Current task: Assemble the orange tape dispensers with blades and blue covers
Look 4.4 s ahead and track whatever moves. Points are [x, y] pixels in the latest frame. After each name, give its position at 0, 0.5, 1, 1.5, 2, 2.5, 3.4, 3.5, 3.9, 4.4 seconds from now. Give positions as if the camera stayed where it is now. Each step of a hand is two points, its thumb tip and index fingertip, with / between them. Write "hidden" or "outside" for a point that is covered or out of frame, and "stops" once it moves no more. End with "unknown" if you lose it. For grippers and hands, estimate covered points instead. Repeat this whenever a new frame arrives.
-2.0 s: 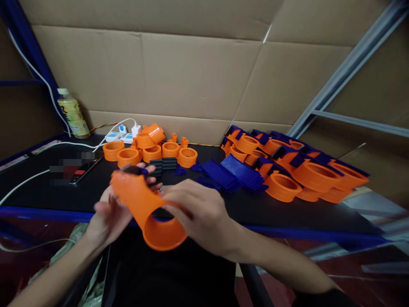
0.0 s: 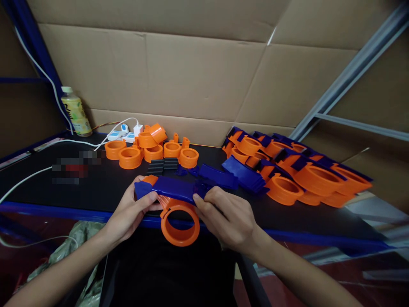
orange tape dispenser body: [175, 215] [177, 214] [176, 214] [173, 220] [152, 239] [166, 218] [221, 147] [221, 148] stops
blue plastic cover: [179, 188] [181, 186] [180, 186] [176, 195] [181, 236] [180, 210] [220, 138] [220, 139] stops
left hand: [157, 192]/[152, 188] [158, 194]/[151, 185] [158, 193]/[150, 188] [152, 197]/[149, 187] [167, 277]/[160, 208] [158, 227]/[150, 186] [161, 197]/[170, 189] [161, 198]/[171, 192] [163, 200]/[173, 198] [163, 201]/[172, 200]
right hand: [200, 198]/[202, 209] [200, 196]/[200, 203] [201, 197]/[200, 204] [201, 218]/[192, 201] [178, 221]/[183, 212] [182, 223]/[176, 199] [224, 143]/[229, 137] [223, 144]/[229, 138] [224, 144]/[228, 139] [192, 162]/[194, 157]

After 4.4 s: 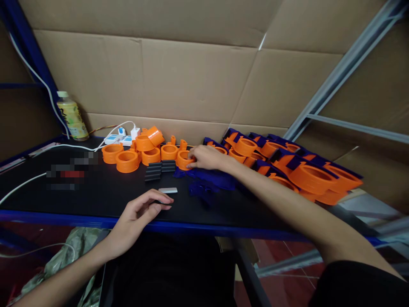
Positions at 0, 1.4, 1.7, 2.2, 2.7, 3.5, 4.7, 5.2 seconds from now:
orange tape dispenser body: [184, 159] [131, 227] [134, 228] [139, 229] stops
serrated metal blade: [168, 190] [164, 193] [172, 185] [172, 193] [173, 174] [163, 181] [157, 178] [153, 176]
left hand: [161, 204]/[170, 203] [136, 185]/[147, 181] [137, 185]/[148, 184] [143, 186]/[146, 181] [144, 186]/[146, 181] [150, 186]/[150, 181] [153, 188]/[154, 177] [147, 187]/[151, 178]
right hand: [189, 164]/[191, 159] [168, 194]/[164, 191] [169, 192]/[169, 188] [176, 199]/[172, 191] [174, 180]/[172, 171] [170, 189]/[158, 179] [179, 163]/[169, 160] [178, 173]/[173, 166]

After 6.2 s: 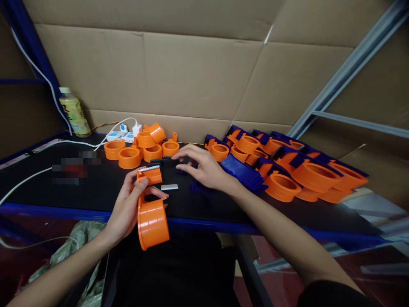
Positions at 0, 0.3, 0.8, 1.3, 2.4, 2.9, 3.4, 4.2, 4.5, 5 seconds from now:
orange tape dispenser body: [151, 215] [154, 217] [156, 218] [155, 220] [142, 225] [142, 232] [142, 229] [142, 232] [145, 234] [157, 237]
serrated metal blade: [149, 168] [151, 168] [152, 169] [152, 170] [141, 172] [142, 178] [144, 175] [148, 177] [147, 178] [144, 173]
black roller: [179, 161] [159, 173] [154, 175] [152, 177] [145, 177] [146, 183] [147, 180] [148, 183] [147, 184] [146, 179]
small blue side cap: hidden hidden hidden hidden [164, 166] [156, 171] [159, 180] [159, 187] [159, 189] [161, 177]
left hand: [148, 178]/[147, 173] [152, 180]/[150, 172] [154, 183]/[151, 173] [154, 184]/[151, 174] [148, 175]/[150, 170] [147, 182]/[149, 177] [149, 180]/[152, 178] [157, 188]/[156, 183] [158, 189]/[157, 181] [132, 185]/[146, 171]
right hand: [179, 164]/[174, 159] [170, 176]/[161, 169] [169, 177]/[158, 171] [168, 181]/[157, 175] [172, 173]/[163, 171] [166, 178]/[158, 158] [163, 192]/[159, 171] [165, 197]/[160, 183] [166, 198]/[160, 184] [169, 189]/[162, 178]

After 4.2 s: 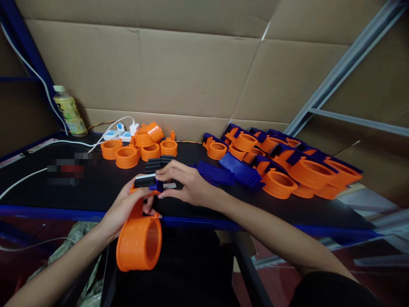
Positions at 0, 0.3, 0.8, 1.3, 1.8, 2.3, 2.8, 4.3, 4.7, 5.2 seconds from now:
orange tape dispenser body: [139, 232] [142, 233] [155, 236] [147, 217] [150, 202] [160, 207] [170, 192] [169, 201] [150, 218] [153, 224]
blue plastic cover: hidden hidden hidden hidden hidden [216, 168] [183, 157] [173, 193] [174, 210] [176, 213]
serrated metal blade: [145, 177] [144, 178] [141, 172] hidden hidden hidden hidden [127, 193] [128, 222] [132, 230]
black roller: [144, 182] [143, 184] [142, 178] [132, 175] hidden hidden hidden hidden hidden hidden
small blue side cap: [157, 186] [157, 189] [158, 176] [144, 175] [133, 178] [120, 181] [136, 182] [134, 210] [140, 246] [146, 252]
left hand: [154, 187]/[153, 183] [155, 189]/[154, 180] [128, 185]/[143, 170] [133, 184]/[133, 169] [102, 170]/[132, 159] [122, 172]/[142, 165] [139, 180]/[143, 175] [154, 206]/[141, 178] [162, 235]/[145, 194] [163, 238]/[147, 201]
right hand: [162, 196]/[157, 182] [164, 197]/[157, 184] [166, 188]/[159, 177] [161, 227]/[150, 211] [176, 171]/[173, 177] [212, 161]/[210, 162] [189, 156]/[182, 152] [170, 186]/[161, 179] [170, 197]/[166, 192] [170, 199]/[170, 194]

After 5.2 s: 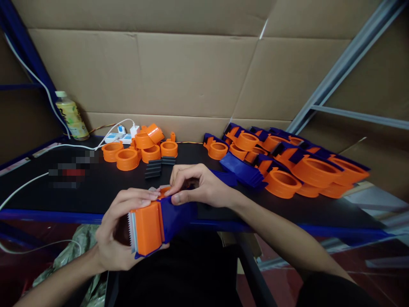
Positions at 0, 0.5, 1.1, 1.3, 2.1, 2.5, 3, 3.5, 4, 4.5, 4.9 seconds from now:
orange tape dispenser body: [150, 226] [174, 179] [200, 152] stops
orange tape dispenser body: [152, 135] [152, 135] [152, 135] [152, 135] [152, 135] [152, 135] [152, 134] [160, 118] [146, 213] [130, 216] [143, 214]
blue plastic cover: [176, 215] [165, 163] [198, 140] stops
serrated metal blade: hidden hidden [169, 187] [169, 187] [169, 187] [169, 187] [169, 187] [169, 187] [169, 187] [166, 185] [172, 171]
small blue side cap: [146, 254] [135, 175] hidden hidden hidden hidden hidden hidden hidden hidden hidden
left hand: [163, 240]/[146, 203] [140, 189]/[138, 168] [150, 185]/[156, 176] [152, 188]/[159, 181] [155, 194]/[164, 191] [156, 195]/[165, 193] [158, 195]/[166, 194] [139, 180]/[152, 169] [128, 183]/[145, 167] [129, 173]/[151, 173] [142, 177]/[154, 173]
right hand: [170, 201]/[169, 196] [181, 168]/[173, 153] [206, 143]/[208, 141] [199, 152]/[201, 150] [231, 155]/[234, 154] [213, 144]/[213, 143] [162, 136]/[163, 131] [162, 135]/[167, 132] [176, 205]/[167, 203] [173, 184]/[169, 185] [174, 170]/[175, 172]

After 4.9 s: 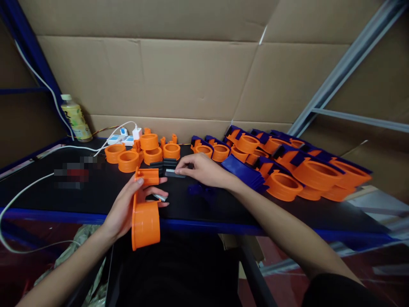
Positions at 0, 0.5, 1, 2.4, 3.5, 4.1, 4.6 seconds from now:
orange tape dispenser body: [145, 215] [147, 217] [149, 220] [147, 224] [154, 219] [137, 222] [138, 224]
serrated metal blade: [174, 173] [183, 177] [165, 174] [157, 176] [150, 171] [139, 172] [141, 173]
black roller: hidden [170, 164] hidden [170, 165] [151, 176] [142, 176] [145, 178]
small blue side cap: hidden hidden hidden hidden hidden [193, 169] [177, 161]
left hand: [144, 179]/[156, 175] [146, 179]/[157, 176] [154, 182]/[163, 180] [152, 186]/[159, 178] [149, 180]/[153, 173] [139, 176]/[156, 182] [142, 175]/[159, 176]
right hand: [176, 172]/[176, 174] [171, 172]/[187, 173] [166, 174]/[169, 174] [174, 169]/[172, 163] [161, 180]/[156, 175] [196, 172]/[191, 166] [184, 167]/[177, 165]

